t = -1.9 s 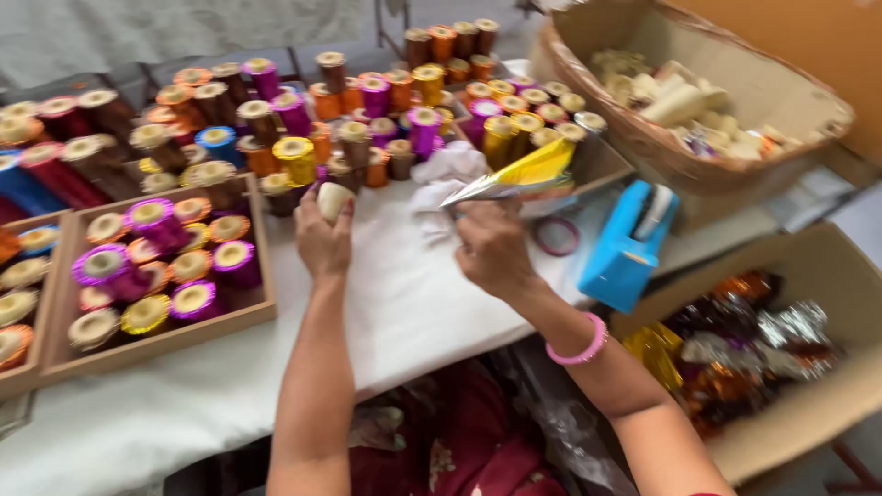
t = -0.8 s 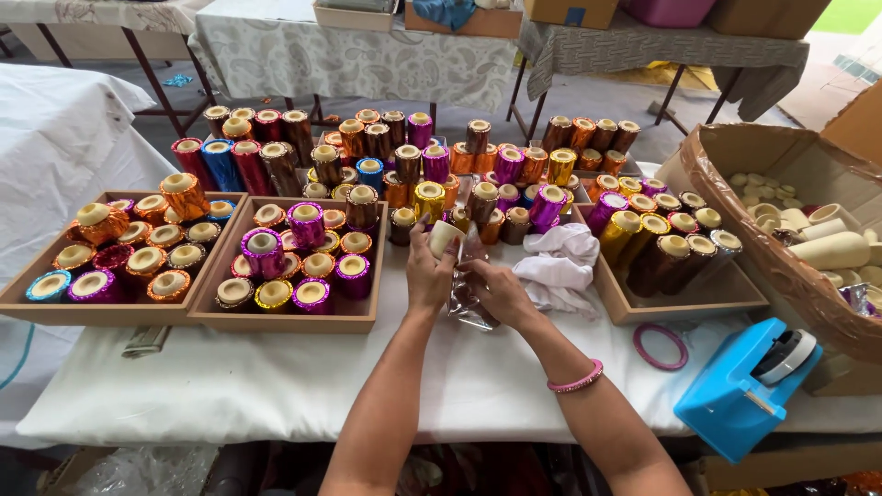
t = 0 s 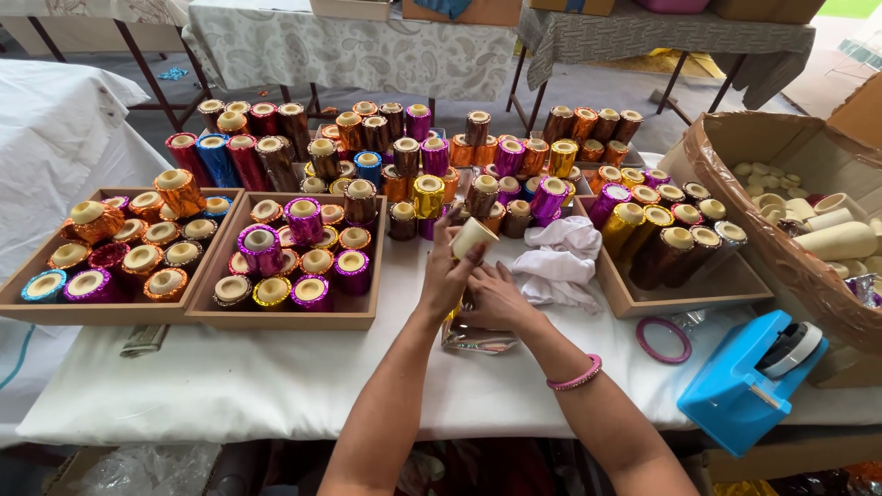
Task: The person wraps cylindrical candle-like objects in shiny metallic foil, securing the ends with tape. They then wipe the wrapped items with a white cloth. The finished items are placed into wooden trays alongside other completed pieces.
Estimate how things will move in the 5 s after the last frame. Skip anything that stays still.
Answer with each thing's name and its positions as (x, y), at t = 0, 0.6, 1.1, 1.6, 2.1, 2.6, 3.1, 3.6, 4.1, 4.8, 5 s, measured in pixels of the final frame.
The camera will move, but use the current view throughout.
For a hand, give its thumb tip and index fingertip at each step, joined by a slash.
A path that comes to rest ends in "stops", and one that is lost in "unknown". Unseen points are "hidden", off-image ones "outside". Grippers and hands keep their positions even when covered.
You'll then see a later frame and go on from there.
cream candle-like cylinder: (473, 240) (449, 239) (459, 238) (447, 232) (464, 256) (467, 272) (469, 270) (469, 268) (467, 268) (480, 268) (479, 268)
gold and silver foil sheet: (474, 324) (477, 292) (479, 267) (478, 270) (467, 275) (476, 288) (464, 287) (467, 278) (471, 268) (481, 266) (480, 265)
left hand: (478, 241)/(455, 208) (463, 238)/(430, 218) (472, 242)/(447, 216) (455, 236)/(428, 210) (474, 263)/(462, 238) (464, 289)/(463, 256) (467, 282)/(462, 259) (468, 318)/(466, 260) (464, 284)/(464, 259) (468, 264)/(465, 261) (467, 263)/(462, 254)
right hand: (458, 319)/(459, 272) (463, 293)/(459, 272) (475, 278)/(477, 244) (453, 327)/(453, 273) (460, 307)/(468, 287) (471, 326)/(490, 293) (485, 309)/(486, 302) (485, 275)/(492, 269) (476, 289)/(472, 251) (498, 241)/(511, 237) (496, 241)/(509, 236)

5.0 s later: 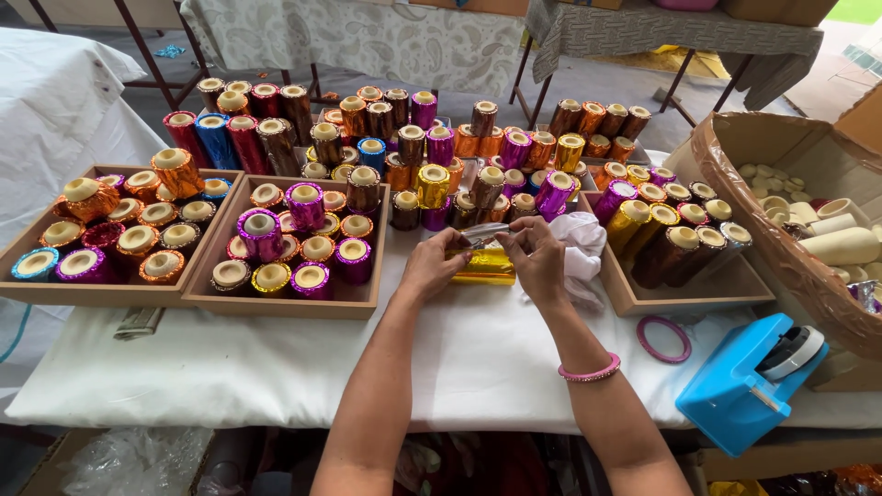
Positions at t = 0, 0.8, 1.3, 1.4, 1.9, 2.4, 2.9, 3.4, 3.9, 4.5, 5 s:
cream candle-like cylinder: (481, 260) (474, 265) (472, 275) (472, 277) (479, 277) stops
gold and silver foil sheet: (482, 258) (472, 260) (471, 273) (471, 274) (479, 276) (482, 275) (481, 274) (481, 277) (479, 272) (479, 281) (478, 281)
left hand: (470, 255)/(464, 245) (466, 253)/(462, 247) (466, 261)/(463, 255) (467, 263)/(463, 259) (480, 281)/(472, 266) (479, 284)/(470, 264) (477, 276)/(470, 268) (475, 277)/(469, 265) (468, 274)/(467, 263) (457, 274)/(463, 219) (470, 276)/(469, 263)
right hand: (499, 234)/(513, 229) (468, 283)/(473, 250) (479, 299)/(478, 262) (479, 301)/(477, 263) (480, 301)/(480, 265) (494, 247)/(495, 231) (496, 251)/(500, 246) (484, 264)/(481, 244) (483, 279)/(482, 267) (482, 280)/(478, 272) (483, 272)/(481, 262)

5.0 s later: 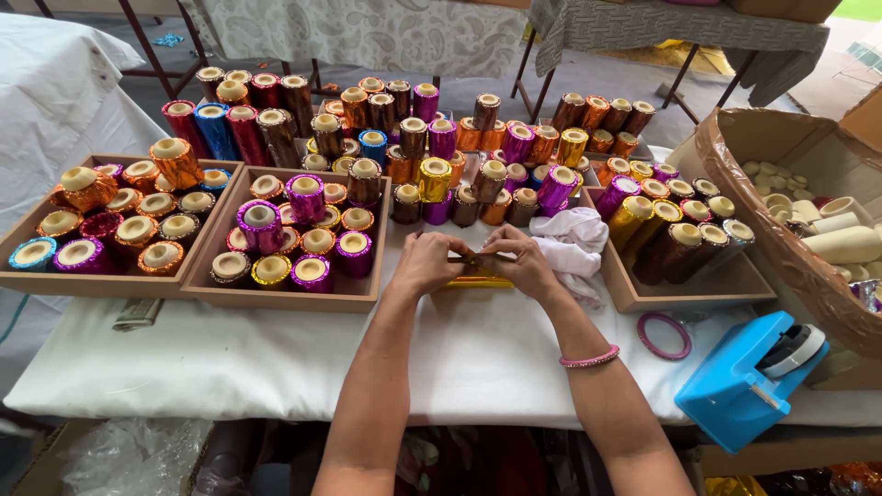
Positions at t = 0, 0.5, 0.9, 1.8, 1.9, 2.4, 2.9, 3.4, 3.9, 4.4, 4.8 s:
cream candle-like cylinder: (477, 274) (478, 265) (480, 261) (484, 251) (482, 251) (493, 249) stops
gold and silver foil sheet: (477, 274) (478, 265) (480, 261) (490, 251) (488, 251) (497, 249) stops
left hand: (469, 268)/(469, 256) (468, 257)/(468, 253) (471, 258)/(468, 249) (475, 256)/(471, 246) stops
right hand: (482, 265)/(480, 255) (478, 288)/(478, 252) (477, 279)/(474, 249) (568, 323)/(573, 286) (618, 340)/(630, 306) (807, 423)/(857, 383) (779, 389)/(772, 380) (797, 402)/(797, 397) (751, 418)/(751, 416) (736, 418)/(733, 428) (600, 332)/(597, 332)

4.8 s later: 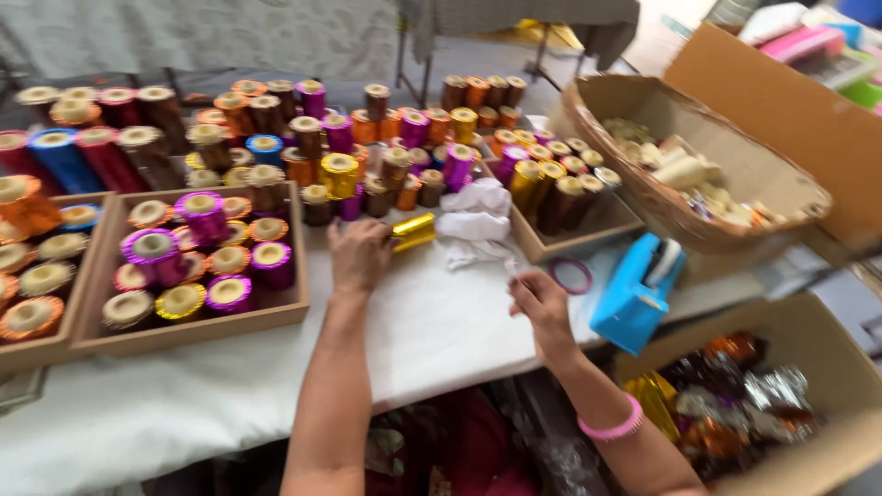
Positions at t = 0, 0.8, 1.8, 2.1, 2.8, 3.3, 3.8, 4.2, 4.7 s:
cream candle-like cylinder: (408, 233) (405, 230) (407, 228) (410, 228) (407, 229) (405, 231) (405, 237) (385, 209) (402, 230)
gold and silver foil sheet: (412, 231) (410, 227) (411, 227) (414, 226) (410, 227) (406, 231) (405, 237) (388, 213) (402, 229)
left hand: (397, 242)/(390, 232) (396, 244)/(386, 236) (390, 243)/(395, 214) (391, 245)/(395, 229) (388, 246)/(391, 233) (391, 247)/(391, 231) (389, 253)/(401, 219) (403, 222)/(339, 188) (413, 248)/(388, 214)
right hand: (516, 284)/(514, 284) (404, 224)/(406, 232) (399, 229)/(408, 240) (402, 228)/(409, 240) (408, 240)/(411, 248) (406, 245)/(428, 237) (406, 256)/(404, 192) (389, 238)/(419, 184) (407, 231)/(421, 198)

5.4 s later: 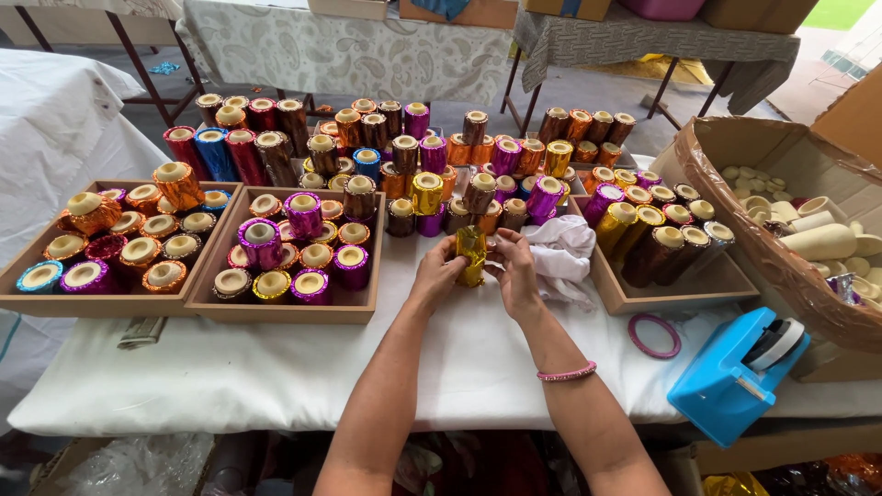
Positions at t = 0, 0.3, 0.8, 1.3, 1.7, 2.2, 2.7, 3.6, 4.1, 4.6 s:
left hand: (466, 257)/(468, 237) (472, 257)/(448, 238) (479, 259)/(471, 250) (469, 262)/(462, 238) (464, 263)/(465, 252) (469, 275)/(467, 254) (472, 275)/(475, 261) stops
right hand: (499, 240)/(501, 230) (490, 251)/(502, 233) (487, 253)/(493, 236) (483, 261)/(478, 251) (476, 282)/(471, 257) (476, 278)/(473, 263) (495, 260)/(505, 247) (765, 371)/(761, 372) (734, 398)/(732, 403) (610, 348)/(610, 343)

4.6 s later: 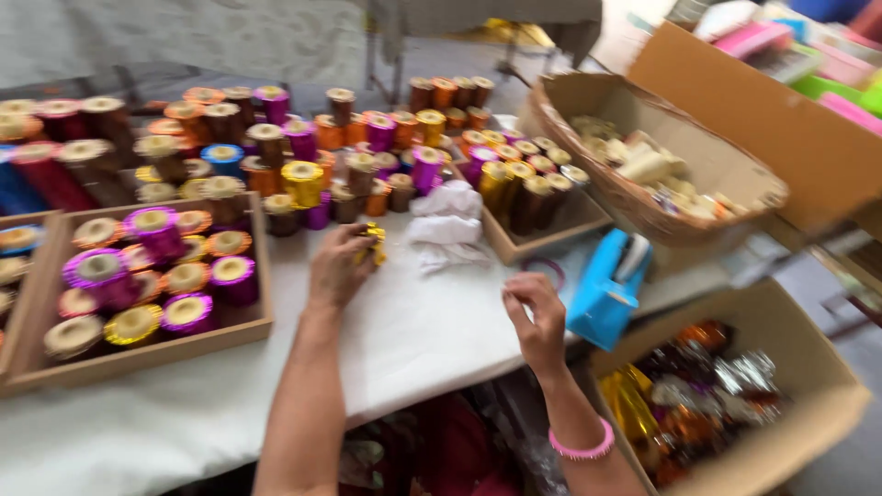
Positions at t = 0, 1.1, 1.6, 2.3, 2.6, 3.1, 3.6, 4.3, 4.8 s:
cream candle-like cylinder: (369, 247) (360, 251) (365, 250) (365, 246) (365, 242) (362, 246) (364, 246) (355, 236) (359, 237)
gold and silver foil sheet: (372, 244) (361, 248) (366, 246) (366, 243) (367, 240) (362, 243) (365, 243) (357, 231) (358, 236)
left hand: (373, 255)/(375, 238) (370, 261)/(338, 198) (372, 261)/(374, 236) (371, 263)/(384, 245) (370, 274)/(373, 259) (369, 262)/(350, 223) (368, 263)/(354, 233) (368, 259)/(341, 219) (354, 251)/(350, 218)
right hand: (508, 295)/(508, 291) (372, 240)/(376, 249) (370, 246)/(389, 256) (408, 197)/(403, 221) (411, 196)/(402, 219) (393, 207)/(388, 224) (369, 241)/(381, 218) (369, 235)/(381, 201) (356, 257)/(365, 243)

